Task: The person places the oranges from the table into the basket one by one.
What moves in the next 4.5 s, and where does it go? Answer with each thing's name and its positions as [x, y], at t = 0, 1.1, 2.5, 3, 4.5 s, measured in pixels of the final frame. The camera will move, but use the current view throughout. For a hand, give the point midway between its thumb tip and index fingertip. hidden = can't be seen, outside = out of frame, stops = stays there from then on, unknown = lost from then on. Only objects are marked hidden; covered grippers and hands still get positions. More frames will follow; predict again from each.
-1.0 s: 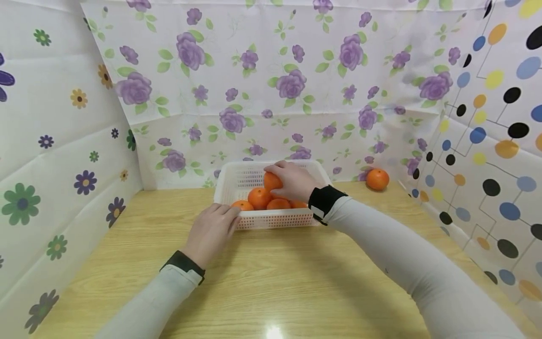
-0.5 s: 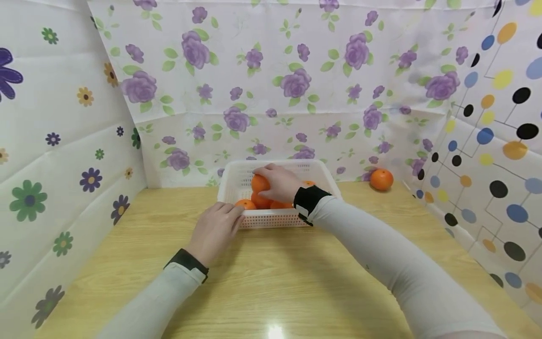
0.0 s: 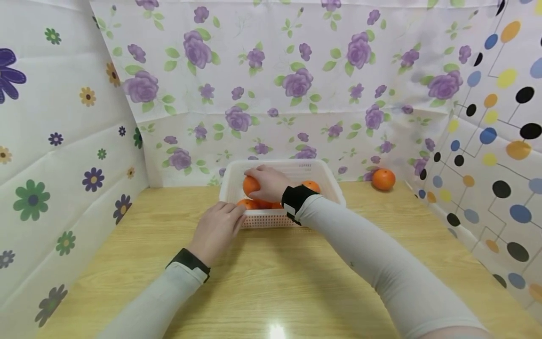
right hand: [245, 184] [247, 183] [307, 170] [323, 169] [354, 169]

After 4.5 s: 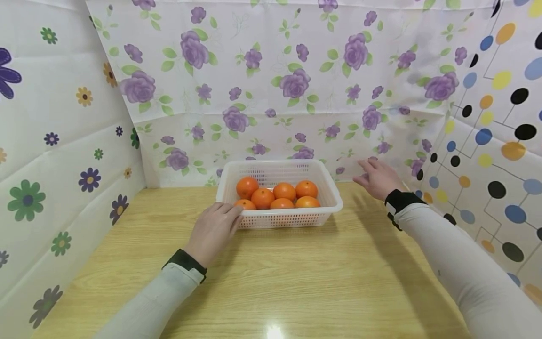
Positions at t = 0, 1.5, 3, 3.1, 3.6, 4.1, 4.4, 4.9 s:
orange: hidden [380, 178] [378, 177] [378, 178] [377, 181] [376, 185] [373, 186] [360, 179]
right hand: [351, 170] [365, 174] [366, 176] [366, 176] [367, 180] [365, 184] [361, 185] [350, 179]

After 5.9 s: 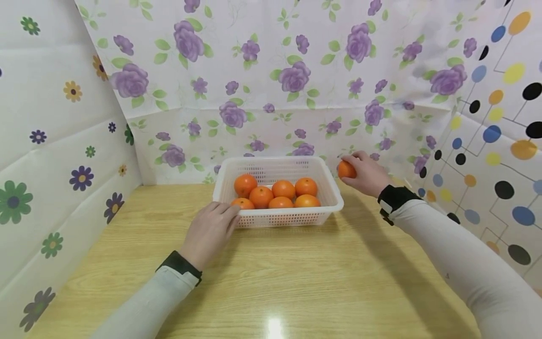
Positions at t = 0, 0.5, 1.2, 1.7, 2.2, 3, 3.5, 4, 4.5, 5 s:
orange: [346, 169] [337, 166] [324, 164] [308, 164] [295, 167] [283, 167] [275, 166] [272, 171] [269, 173] [268, 176]
right hand: [337, 169] [328, 166] [315, 164] [299, 165] [286, 168] [274, 168] [267, 166] [263, 170] [260, 173] [260, 174]

